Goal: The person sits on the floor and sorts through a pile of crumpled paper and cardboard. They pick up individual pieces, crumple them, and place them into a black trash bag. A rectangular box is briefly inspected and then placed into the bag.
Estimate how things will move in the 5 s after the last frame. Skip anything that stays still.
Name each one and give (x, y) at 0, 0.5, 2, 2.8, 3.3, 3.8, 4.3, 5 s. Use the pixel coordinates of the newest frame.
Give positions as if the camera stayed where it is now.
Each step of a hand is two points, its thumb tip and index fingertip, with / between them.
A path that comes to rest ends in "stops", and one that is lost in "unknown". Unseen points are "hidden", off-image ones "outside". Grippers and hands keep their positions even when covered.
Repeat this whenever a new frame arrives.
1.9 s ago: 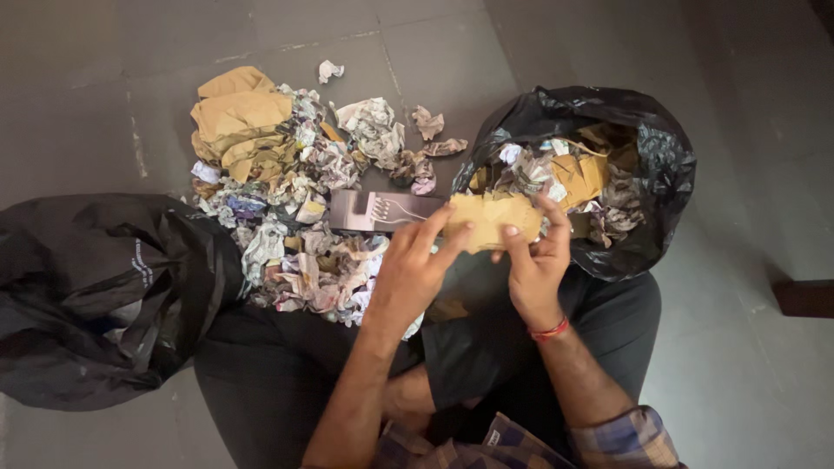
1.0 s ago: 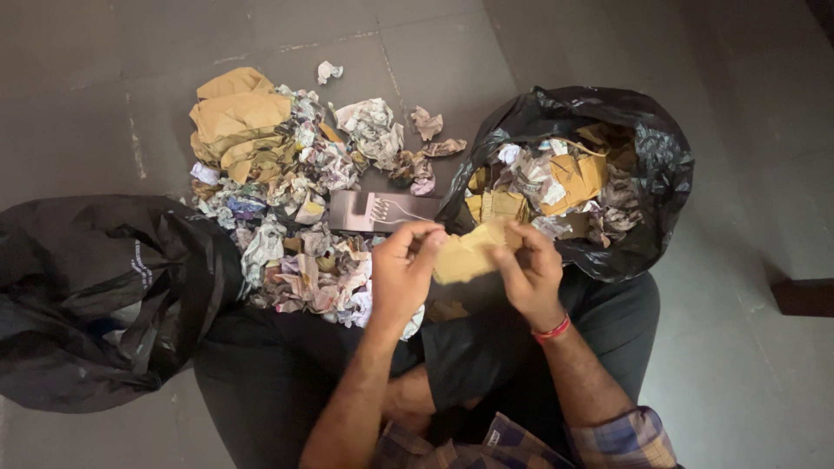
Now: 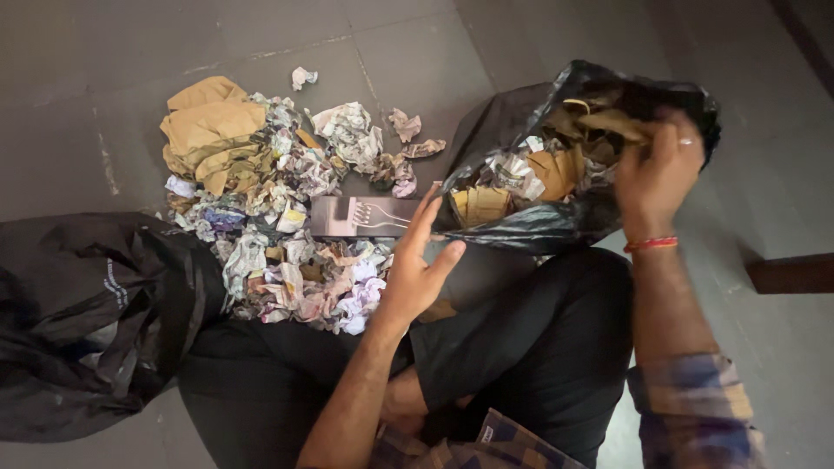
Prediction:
small white paper scrap: hidden hidden (384, 237) (443, 233) (446, 238) hidden hidden hidden
left hand: (460, 244)/(440, 196) (459, 247)/(437, 194) (380, 237)/(381, 225) (437, 243)/(434, 223) (439, 249)/(437, 235) (413, 237)/(415, 226) (388, 226)/(383, 220) (411, 259)/(392, 249)
right hand: (639, 147)/(648, 136) (626, 131)/(625, 116) (399, 272)/(399, 232) (464, 245)/(450, 230) (454, 243)/(456, 232) (477, 198)/(476, 193) (482, 210)/(474, 197) (476, 218)/(470, 206)

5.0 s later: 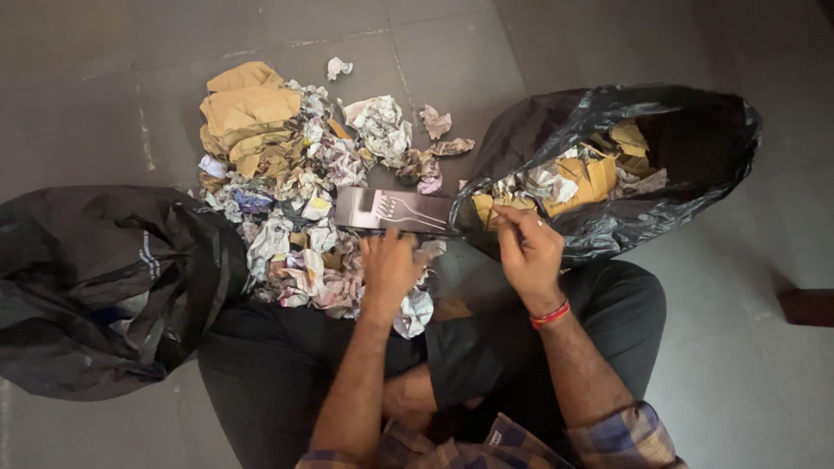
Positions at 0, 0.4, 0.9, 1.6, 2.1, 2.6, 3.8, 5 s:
open black trash bag with paper scraps: (605, 173) (605, 173) (607, 174) (611, 164) (586, 155) (589, 178) (619, 187) (610, 170)
long black water heater box: (395, 210) (395, 210) (397, 213) (336, 162) (330, 134) (429, 181) (497, 137) (387, 157)
left hand: (433, 256)/(414, 244) (439, 275)/(429, 264) (413, 218)/(421, 189) (331, 173)/(357, 125) (360, 221)/(272, 160) (418, 240)/(390, 192) (465, 214)/(419, 132) (390, 225)/(395, 168)
right hand: (504, 218)/(499, 206) (502, 217)/(498, 206) (483, 221)/(487, 215) (514, 217)/(521, 212) (482, 212)/(488, 211) (553, 182)/(561, 170) (531, 190)/(543, 181) (459, 307)/(493, 282)

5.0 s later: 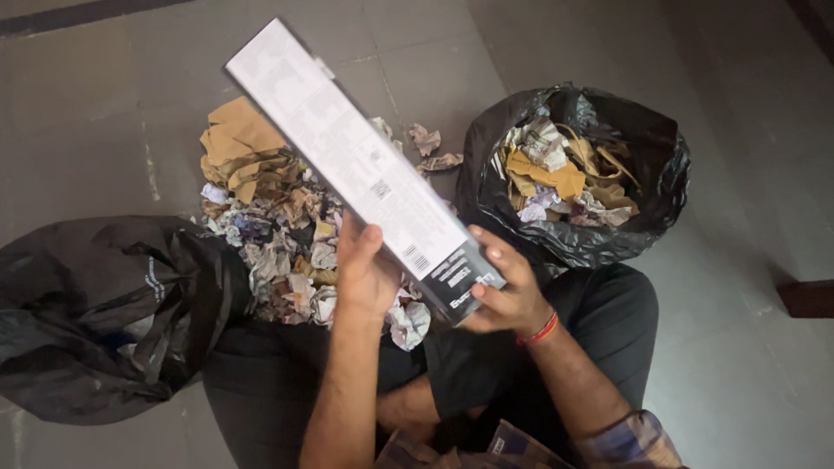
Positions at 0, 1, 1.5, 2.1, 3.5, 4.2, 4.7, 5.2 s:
open black trash bag with paper scraps: (575, 176) (575, 176) (575, 176) (575, 176) (579, 180) (580, 162) (550, 147) (562, 145)
long black water heater box: (367, 172) (392, 207) (412, 225) (501, 225) (670, 199) (643, 158) (603, 151) (585, 155)
left hand: (378, 236)/(382, 183) (449, 263)/(404, 207) (431, 255)/(434, 211) (381, 235)/(341, 187) (500, 110)/(488, 83) (586, 44)/(562, 57) (565, 176)/(556, 148) (575, 273)/(584, 271)
right hand: (452, 312)/(479, 285) (432, 284)/(471, 229) (504, 257)/(542, 203) (631, 247)/(599, 228) (650, 293)/(756, 279) (609, 255)/(688, 234) (586, 222)/(634, 205) (580, 246)/(583, 224)

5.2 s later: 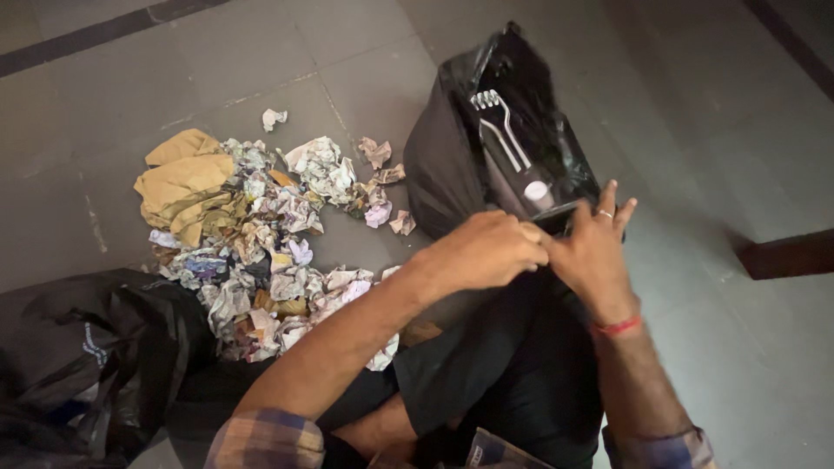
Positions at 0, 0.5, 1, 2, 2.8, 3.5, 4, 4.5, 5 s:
open black trash bag with paper scraps: (502, 143) (512, 146) (507, 153) (495, 169) (499, 163) (500, 173) stops
long black water heater box: (519, 154) (518, 166) (518, 166) (487, 167) (470, 204) stops
left hand: (529, 271)/(537, 268) (493, 239)/(506, 233) (421, 161)/(407, 125) (407, 105)/(401, 124) (379, 125)/(365, 118) (333, 193)/(339, 193) (307, 277)/(304, 273) (347, 288)/(348, 275) (361, 300)/(362, 274)
right hand: (537, 240)/(537, 218) (620, 187)/(631, 170) (580, 225)/(596, 189) (477, 188)/(486, 150) (546, 164)/(563, 138) (404, 252)/(418, 200) (374, 305)/(362, 288) (375, 295)/(374, 282) (380, 295)/(379, 281)

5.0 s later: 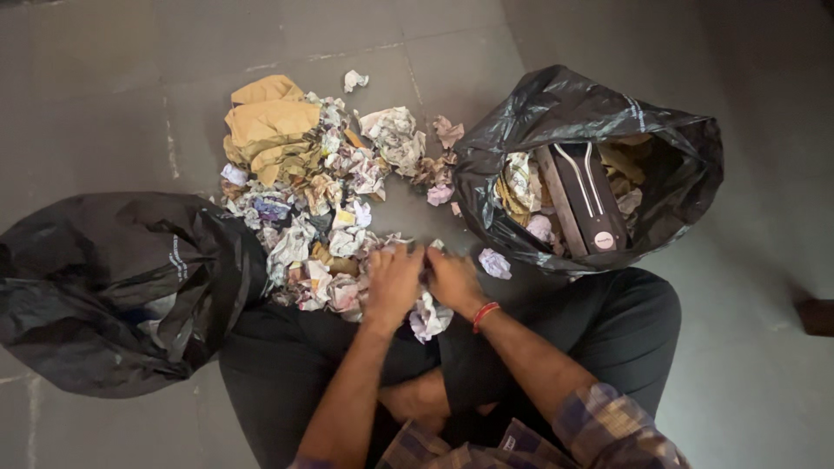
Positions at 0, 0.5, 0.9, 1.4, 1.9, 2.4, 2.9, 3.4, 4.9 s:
pale lilac crumpled paper ball: (418, 264) (422, 262) (465, 253) (477, 252) (471, 249) (542, 212) (513, 230) stops
pale lilac crumpled paper ball: (494, 263) (494, 263) (494, 263) (494, 263) (494, 263) (494, 263) hidden hidden (462, 242)
left hand: (411, 273)/(416, 249) (413, 247)/(411, 239) (438, 234)/(441, 227) (480, 278)/(465, 234) (448, 249)/(459, 250) (361, 258)/(321, 246) (362, 247)/(345, 236) (343, 233)/(295, 237) (448, 246)/(463, 241)
right hand: (428, 273)/(429, 259) (434, 249)/(437, 228) (445, 271)/(447, 254) (490, 256)/(488, 231) (470, 261)/(474, 233) (535, 208)/(541, 183) (446, 292)/(450, 246) (451, 257)/(467, 266) (464, 261)/(461, 239)

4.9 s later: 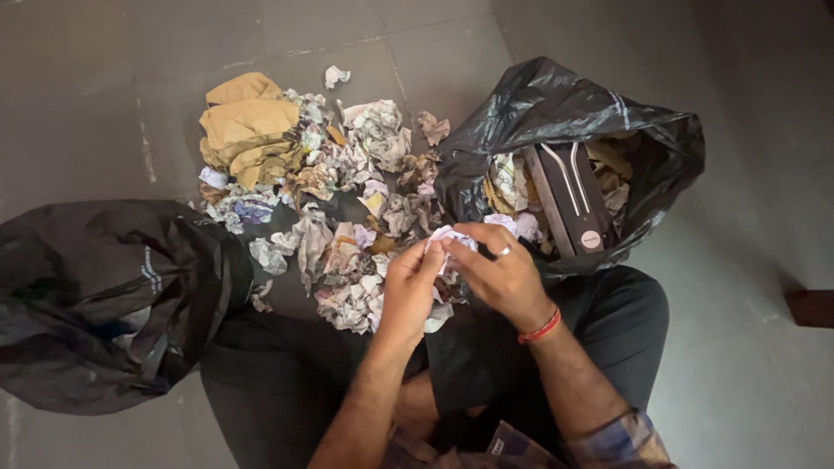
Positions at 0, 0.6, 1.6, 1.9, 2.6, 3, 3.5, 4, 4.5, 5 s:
pale lilac crumpled paper ball: (450, 242) (506, 189) (527, 209) stops
crumpled newspaper wad: hidden hidden (439, 237) (449, 250) (459, 260) (422, 247) (518, 211) (528, 226) (535, 238) (542, 248)
left hand: (436, 247)/(452, 241) (373, 233)/(362, 223) (423, 236)/(427, 224) (445, 260)/(445, 248) (467, 283)/(455, 231) (420, 244)/(427, 229) (466, 248)/(463, 230) (486, 262)/(481, 235) (435, 302)/(420, 296) (417, 304)/(413, 305)
right hand: (452, 262)/(448, 240) (510, 203)/(514, 196) (467, 254)/(476, 215) (444, 265)/(445, 239) (499, 240)/(460, 226) (433, 281)/(422, 238) (505, 220)/(508, 193) (524, 246)/(527, 235) (510, 235)/(511, 229) (446, 274)/(445, 261)

